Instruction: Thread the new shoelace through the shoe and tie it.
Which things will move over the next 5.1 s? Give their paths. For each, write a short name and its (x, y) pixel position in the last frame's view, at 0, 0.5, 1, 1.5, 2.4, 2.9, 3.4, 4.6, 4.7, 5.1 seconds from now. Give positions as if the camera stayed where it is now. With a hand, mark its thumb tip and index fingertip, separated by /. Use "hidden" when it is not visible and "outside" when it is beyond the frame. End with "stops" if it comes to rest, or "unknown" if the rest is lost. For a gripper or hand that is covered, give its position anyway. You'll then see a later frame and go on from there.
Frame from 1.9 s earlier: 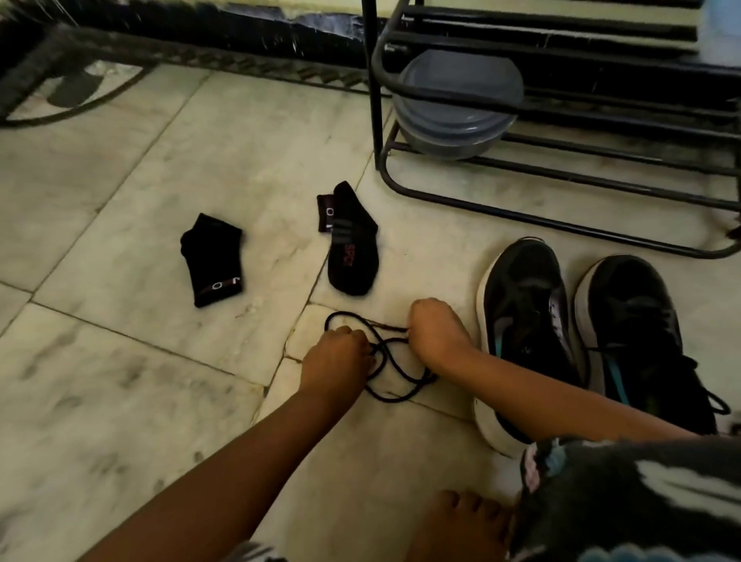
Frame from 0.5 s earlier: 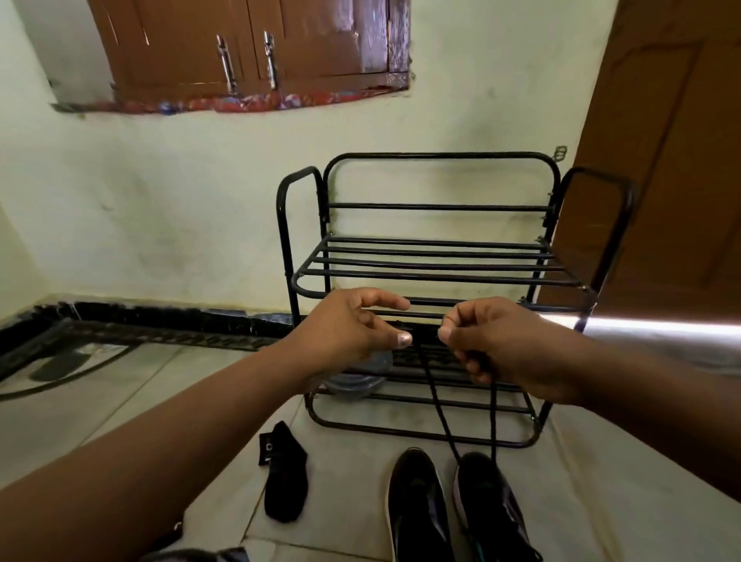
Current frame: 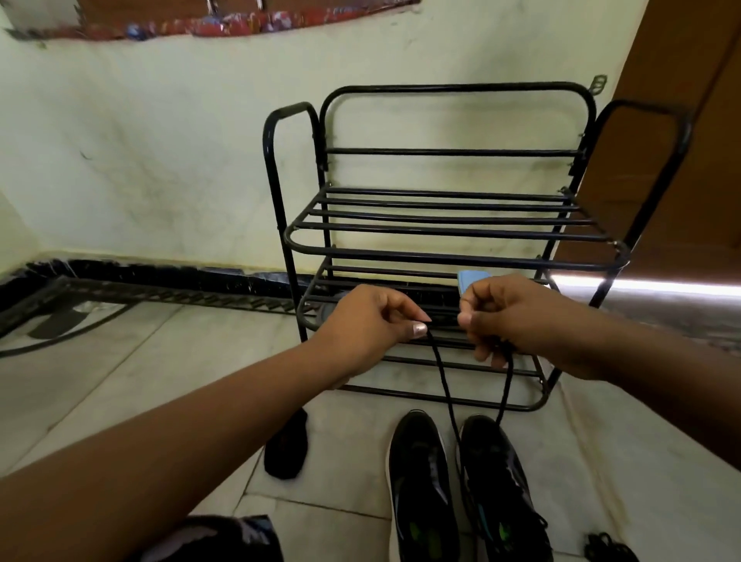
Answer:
black shoelace: (449, 406) (460, 401) (454, 394) (433, 403) (451, 389) (456, 367) (463, 366) (402, 340) (393, 342) (379, 373)
left hand: (425, 326)/(430, 324) (421, 297)/(423, 286) (413, 288)/(422, 278) (410, 303)/(416, 289) (402, 295)/(406, 293) (403, 278)/(418, 287) (325, 264)/(341, 260) (300, 320)/(306, 340) (303, 313)/(316, 333) (387, 317)/(401, 339)
right hand: (454, 315)/(460, 325) (429, 299)/(427, 320) (425, 291)/(428, 317) (418, 310)/(418, 333) (410, 302)/(405, 326) (410, 281)/(405, 295) (410, 296)/(404, 313) (445, 331)/(446, 346) (439, 330)/(442, 345) (398, 328)/(402, 345)

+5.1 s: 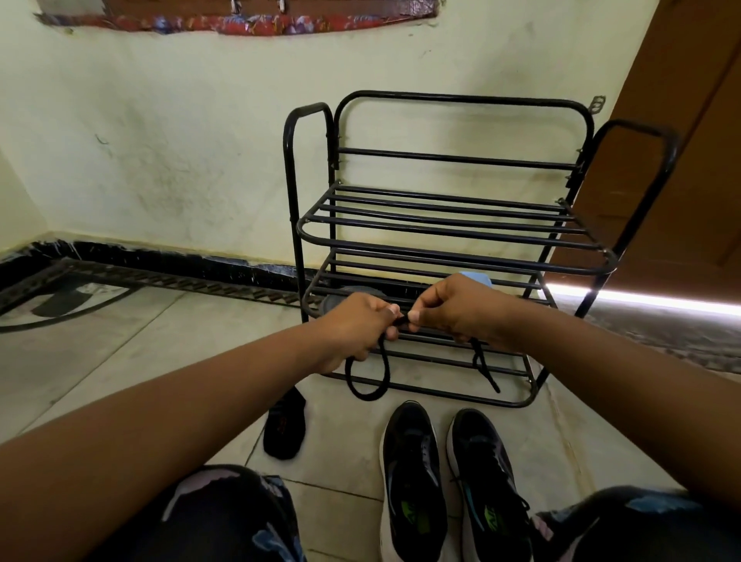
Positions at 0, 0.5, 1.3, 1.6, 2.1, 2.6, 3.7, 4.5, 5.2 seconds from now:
black shoelace: (384, 353) (396, 322) (370, 363) (350, 373) (359, 433) (368, 488) (353, 417) (352, 417) (359, 491)
black sneaker with white sole: (413, 484) (413, 484) (413, 484) (413, 484) (413, 484) (413, 484) (409, 496) stops
left hand: (395, 303)/(406, 324) (322, 306)/(316, 319) (388, 309)/(392, 338) (366, 318)/(361, 332) (362, 398)/(377, 397) (386, 446)/(388, 441) (391, 455)/(395, 447) (396, 448)/(402, 449) (394, 459)/(388, 446)
right hand: (404, 313)/(407, 329) (462, 317)/(464, 333) (431, 312)/(433, 332) (418, 321)/(428, 334) (410, 389)/(415, 397) (396, 463)/(409, 470) (394, 481)/(403, 482) (394, 481)/(406, 485) (392, 482)/(400, 489)

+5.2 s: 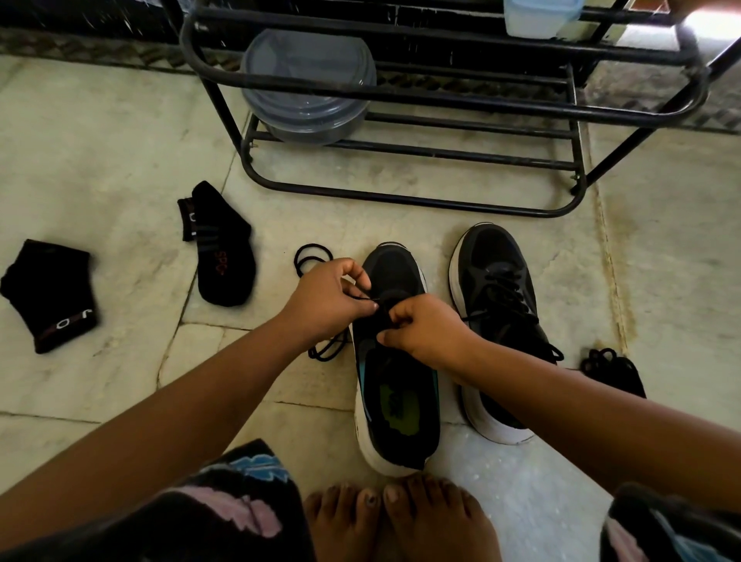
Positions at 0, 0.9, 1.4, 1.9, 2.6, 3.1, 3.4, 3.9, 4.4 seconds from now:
black shoelace: (330, 348) (313, 250) (315, 253) (316, 257) (314, 258) (311, 260) (312, 260) (312, 260) (328, 365)
left hand: (376, 304)/(368, 290) (372, 300)/(372, 286) (373, 301)/(365, 294) (375, 299)/(370, 300) (373, 299)/(371, 287) (365, 305)/(361, 290) (365, 306)/(359, 292) (367, 303)/(359, 295) (362, 278)/(361, 280)
right hand: (374, 333)/(385, 339) (376, 333)/(386, 335) (365, 330)/(374, 342) (371, 338)/(380, 344) (385, 310)/(375, 299) (377, 309)/(373, 305) (376, 309)/(374, 304) (381, 309)/(379, 297) (393, 307)/(402, 317)

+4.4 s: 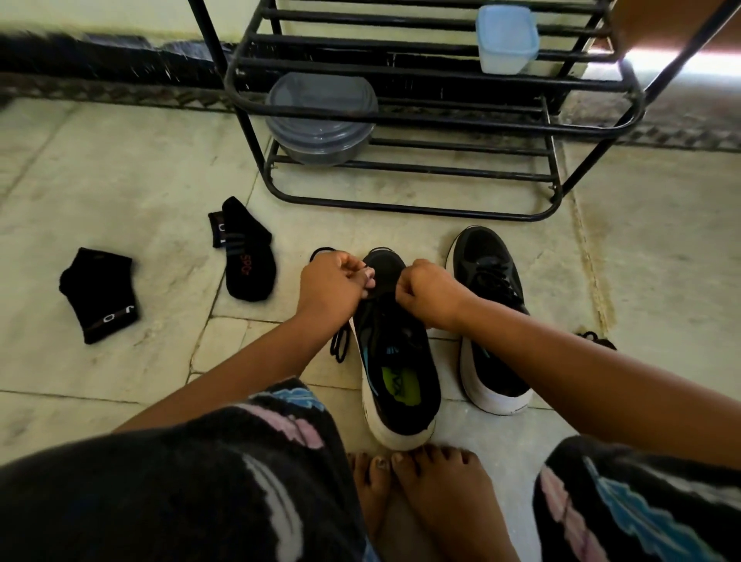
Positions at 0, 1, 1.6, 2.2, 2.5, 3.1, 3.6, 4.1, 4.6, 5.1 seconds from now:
black shoelace: (342, 342) (325, 255) (323, 247) (332, 254) (329, 257) (331, 258) (331, 258) (388, 234) (439, 21) outside
black sneaker with white sole: (396, 345) (400, 341) (393, 340) (388, 345) (391, 343) (391, 344) (391, 344) (404, 305) stops
left hand: (370, 266)/(369, 267) (384, 274)/(388, 271) (376, 260)/(382, 258) (376, 285)/(374, 290) (378, 296)/(378, 299) (382, 292)/(386, 294) (379, 287)/(384, 301) (333, 180)/(353, 168) outside unknown
right hand: (397, 292)/(405, 301) (396, 268)/(394, 277) (400, 279)/(411, 264) (390, 311)/(399, 304) (399, 299)/(400, 305) (384, 296)/(400, 309) (400, 286)/(395, 291) (406, 173)/(394, 181) unknown

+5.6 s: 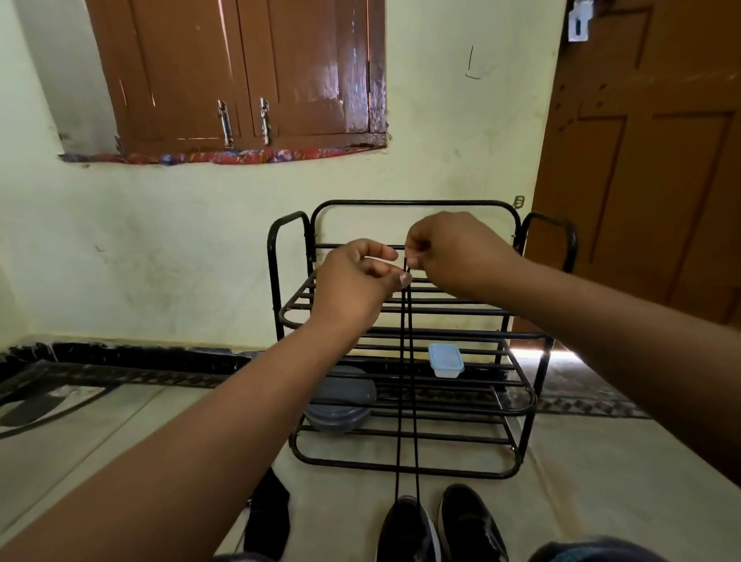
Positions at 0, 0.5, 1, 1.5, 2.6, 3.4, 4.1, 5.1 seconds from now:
black shoelace: (408, 371) (394, 377) (390, 375) (403, 415) (363, 495) (360, 506) (360, 506) (361, 514)
left hand: (407, 276)/(398, 259) (402, 276)/(380, 256) (393, 274)/(365, 232) (383, 325)/(378, 302) (353, 561)/(387, 509) (359, 523)/(363, 528) (373, 544)/(375, 538) (371, 549)/(372, 545)
right hand: (412, 255)/(411, 264) (391, 281)/(393, 279) (391, 265)/(387, 271) (404, 299)/(405, 305) (411, 543)/(413, 549) (408, 532)/(415, 536) (391, 503)/(385, 506) (406, 544)/(400, 552)

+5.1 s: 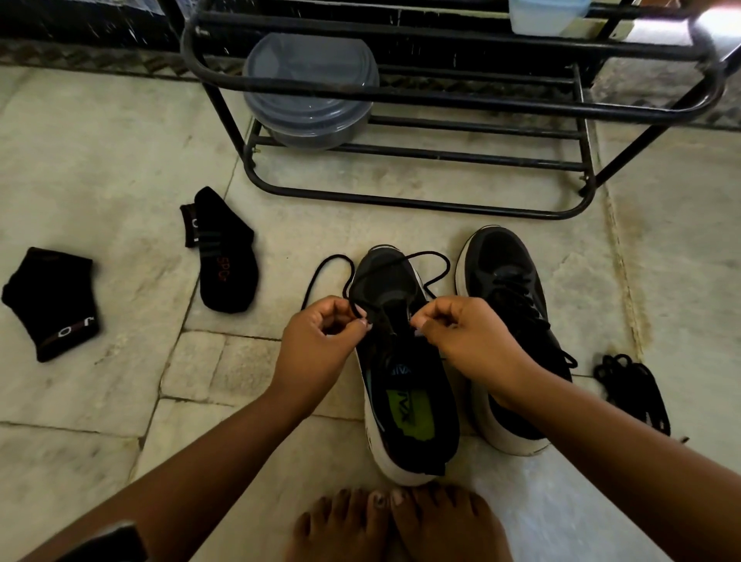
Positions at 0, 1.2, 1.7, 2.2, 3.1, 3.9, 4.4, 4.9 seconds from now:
black shoelace: (351, 278) (349, 281) (350, 275) (349, 275) (346, 279) (338, 280) (334, 280) (331, 284)
black sneaker with white sole: (403, 365) (401, 369) (401, 371) (402, 367) (398, 366) (394, 370) (387, 371) (383, 370)
left hand: (365, 318)/(367, 315) (384, 325)/(377, 320) (395, 334)/(365, 287) (400, 343)/(375, 308) (394, 365)/(374, 318) (396, 359)/(367, 325) (398, 363)/(353, 309) (396, 362)/(353, 311)
right hand: (416, 316)/(407, 325) (388, 317)/(384, 317) (392, 320)/(390, 322) (389, 324)/(383, 311) (414, 273)/(408, 278) unknown

